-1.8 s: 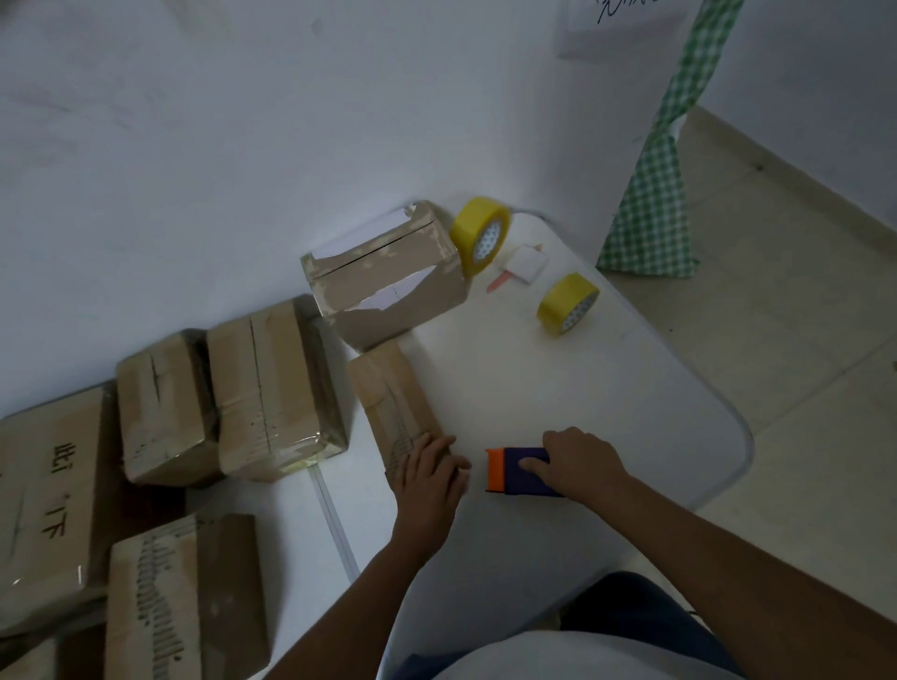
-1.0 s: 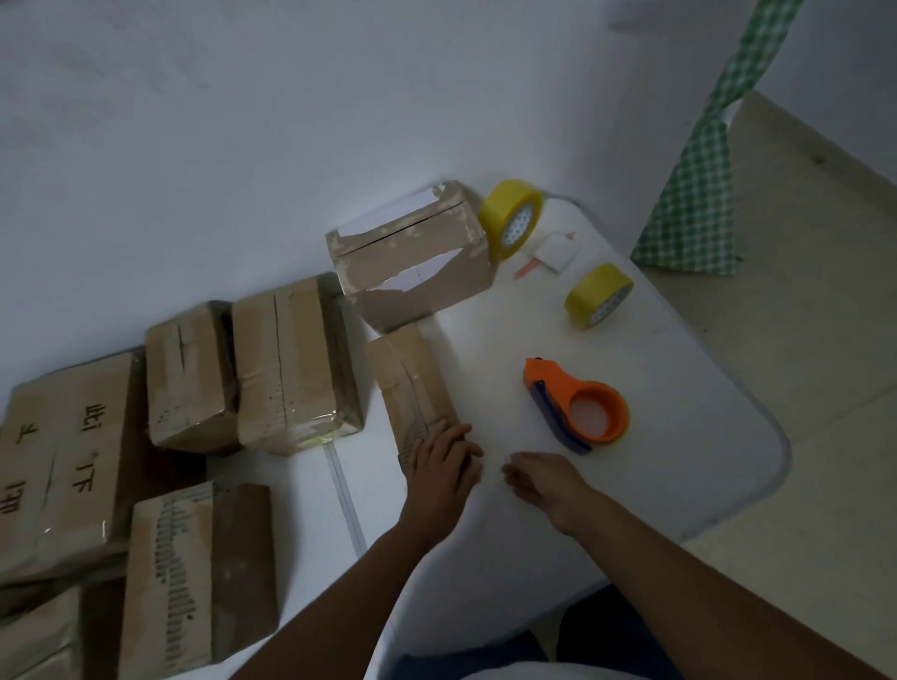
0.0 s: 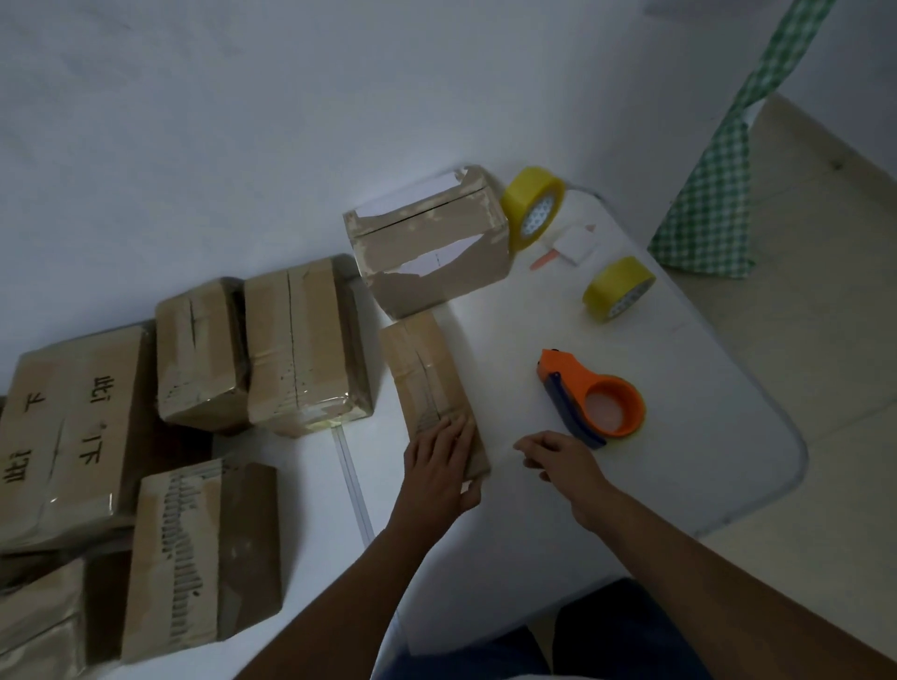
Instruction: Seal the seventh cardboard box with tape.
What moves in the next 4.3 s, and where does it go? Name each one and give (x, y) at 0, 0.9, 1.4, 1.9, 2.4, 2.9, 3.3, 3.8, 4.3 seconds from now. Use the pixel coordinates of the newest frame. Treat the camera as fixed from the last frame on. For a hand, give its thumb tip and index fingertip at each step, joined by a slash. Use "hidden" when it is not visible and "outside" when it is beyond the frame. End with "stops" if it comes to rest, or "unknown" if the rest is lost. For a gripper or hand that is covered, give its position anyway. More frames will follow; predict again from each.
long narrow cardboard box: (433, 397) (432, 395) (430, 395) (422, 395) (416, 408) (417, 413) stops
left hand: (484, 481)/(469, 426) (469, 486)/(469, 440) (467, 484)/(469, 441) (460, 466)/(461, 426) (390, 495)/(411, 501) (399, 498)/(407, 496) (415, 485)/(420, 483) (383, 500)/(392, 494) (417, 512)/(425, 469)
right hand: (521, 442)/(514, 448) (493, 439)/(486, 438) (515, 454)/(496, 439) (465, 466)/(471, 421) (438, 494)/(434, 439) (436, 499)/(437, 449) stops

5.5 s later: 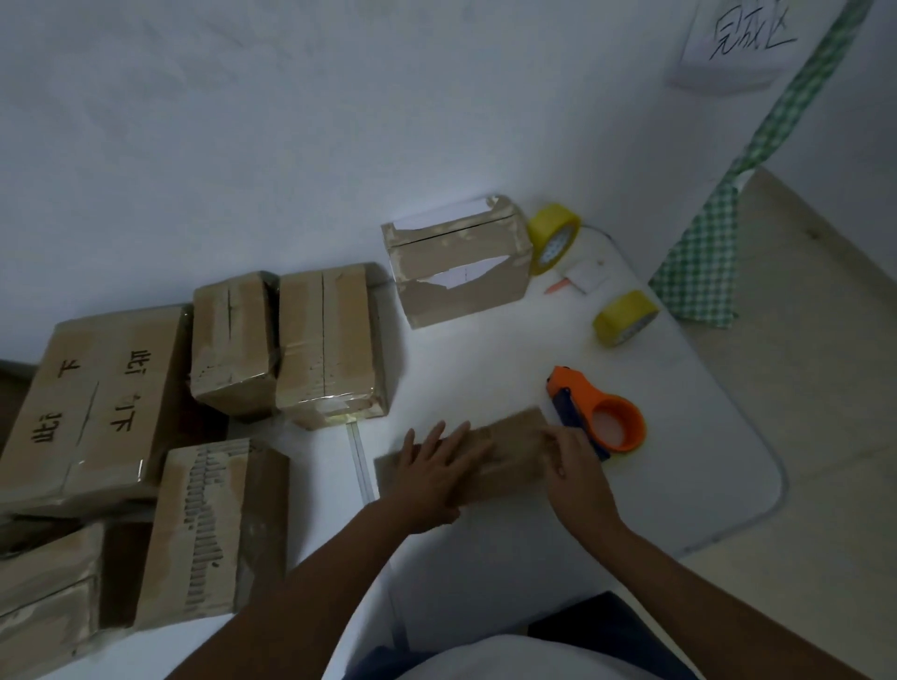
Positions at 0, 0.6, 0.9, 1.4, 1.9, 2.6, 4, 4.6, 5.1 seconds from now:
long narrow cardboard box: (469, 460) (474, 459) (466, 391) (468, 384) (473, 378) stops
orange and blue tape dispenser: (597, 412) (597, 412) (597, 412) (595, 408) (566, 422) (543, 455) (578, 436) (560, 457) (561, 473)
left hand: (458, 504)/(483, 433) (473, 485)/(430, 426) (468, 459)/(446, 406) (468, 468)/(459, 411) (475, 433)/(466, 400) (486, 426)/(491, 431) (420, 454)/(414, 446) (436, 445)/(405, 434) (438, 443)/(409, 431)
right hand: (546, 456)/(537, 434) (522, 486)/(518, 480) (530, 446)/(523, 439) (573, 433)/(592, 428) (596, 414)/(588, 419) (549, 423)/(561, 440) (561, 417)/(608, 425) (542, 438)/(586, 448) (549, 453)/(592, 471)

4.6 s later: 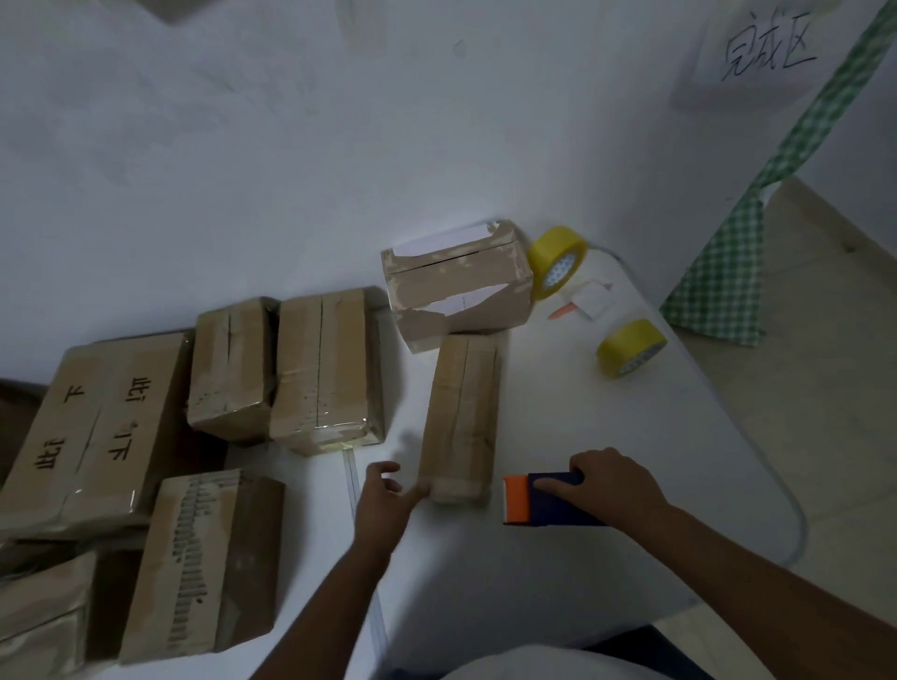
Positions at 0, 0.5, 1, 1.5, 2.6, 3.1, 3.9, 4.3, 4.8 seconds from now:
orange and blue tape dispenser: (555, 499) (556, 517) (551, 519) (559, 524) (564, 495) (583, 420) stops
left hand: (428, 480)/(399, 467) (430, 478)/(402, 463) (410, 460)/(401, 465) (481, 477)/(501, 451) (499, 498)/(506, 461) (493, 502)/(500, 460) (488, 516)/(484, 464) (491, 530)/(484, 469) (485, 549)/(484, 470)
right hand: (536, 478)/(583, 490) (543, 495)/(589, 515) (539, 498)/(583, 519) (548, 501)/(591, 521) (560, 482)/(588, 479) (583, 448)/(586, 431) (523, 499)/(519, 506) (518, 494)/(519, 502) (509, 489)/(510, 496)

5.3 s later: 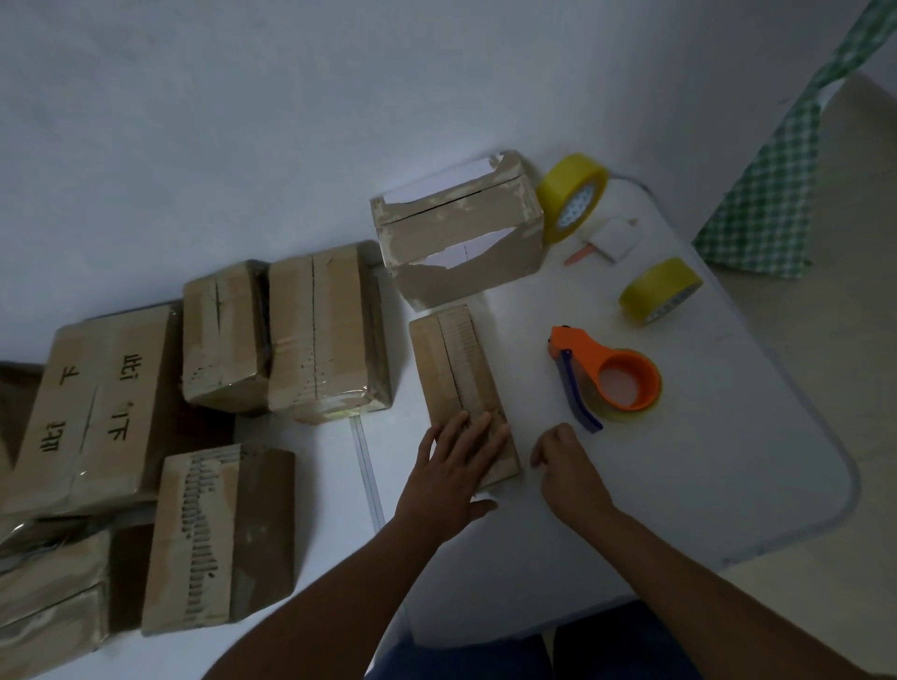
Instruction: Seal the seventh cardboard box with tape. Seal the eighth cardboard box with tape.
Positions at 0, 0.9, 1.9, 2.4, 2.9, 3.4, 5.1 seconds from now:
long narrow cardboard box: (464, 397) (459, 404) (463, 415) (465, 414) (468, 413) (448, 437) (389, 462)
left hand: (498, 514)/(498, 429) (381, 450)/(390, 440) (437, 486)/(445, 489) (425, 472)/(423, 471) (454, 518)/(447, 484) (415, 495)/(424, 463) (486, 367)/(498, 347)
right hand: (557, 471)/(536, 464) (462, 499)/(460, 438) (453, 508)/(456, 448) (455, 508)/(460, 450) (456, 510)/(461, 451) (477, 471)/(472, 430) (609, 368)/(625, 374)

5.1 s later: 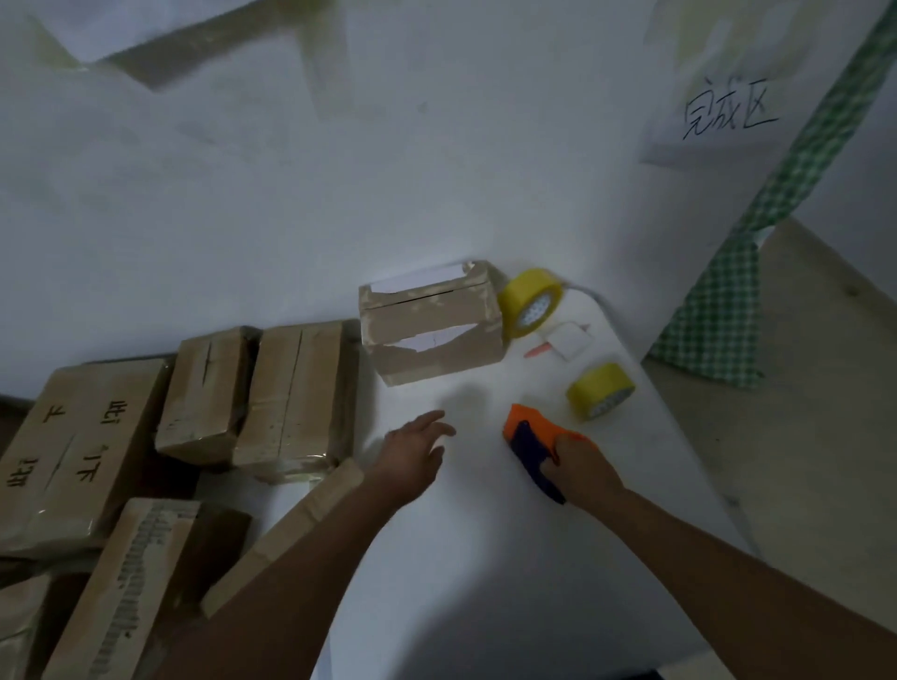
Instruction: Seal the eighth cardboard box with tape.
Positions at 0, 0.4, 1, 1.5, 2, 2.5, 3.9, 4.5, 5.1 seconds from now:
orange and blue tape dispenser: (544, 449) (557, 365) (533, 345) (515, 427) (512, 452) (515, 455) (477, 444) stops
cardboard box with torn white label: (432, 321) (430, 317) (433, 361) (470, 465) stops
left hand: (439, 444)/(452, 426) (455, 332)/(446, 280) (447, 392)/(449, 327) (480, 510)/(495, 441) (443, 403)/(469, 434) (461, 414)/(473, 413) (380, 400)/(380, 409) (407, 417)/(409, 425) (407, 403)/(424, 421)
right hand: (547, 455)/(558, 462) (596, 347)/(592, 362) (544, 304)/(553, 345) (527, 388)/(555, 433) (530, 425)/(538, 448) (534, 432)/(542, 452) (473, 407)/(500, 417) stops

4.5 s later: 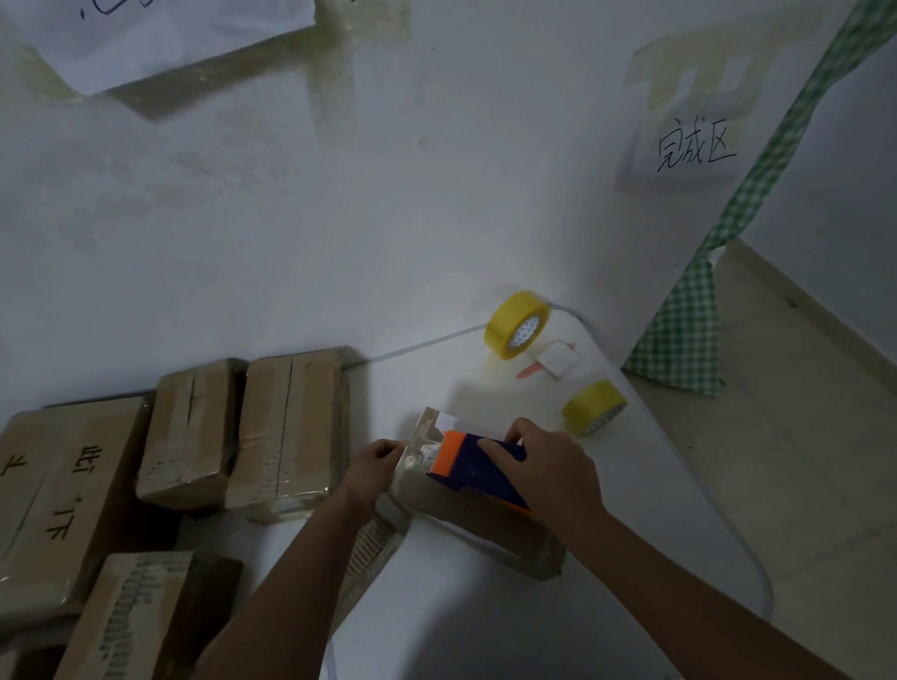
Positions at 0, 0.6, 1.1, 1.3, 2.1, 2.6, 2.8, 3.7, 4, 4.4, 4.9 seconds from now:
orange and blue tape dispenser: (486, 470) (488, 473) (566, 498) (607, 520) (551, 520) (538, 516) (570, 546) (586, 573) (568, 561) (596, 545) (594, 513)
cardboard box with torn white label: (478, 494) (481, 495) (485, 489) (487, 489) (448, 470) (446, 461) (446, 462) (445, 459) (444, 452) (443, 450) (445, 440)
left hand: (411, 445)/(412, 454) (412, 431)/(428, 448) (411, 431)/(421, 441) (411, 433)/(422, 440) (426, 458)/(418, 431) (435, 455)/(422, 412) (435, 454)/(421, 415) (481, 481)/(466, 436) (504, 497)/(483, 451) (497, 499)/(482, 454) (434, 534)/(451, 458)
right hand: (486, 434)/(513, 443) (481, 434)/(518, 441) (547, 465)/(594, 486) (591, 489)/(623, 509) (540, 495)/(580, 522) (538, 495)/(572, 526) (572, 522)/(593, 551) (587, 555)/(605, 581) (565, 551)/(572, 535) (593, 529)/(608, 524) (544, 532)/(520, 509)

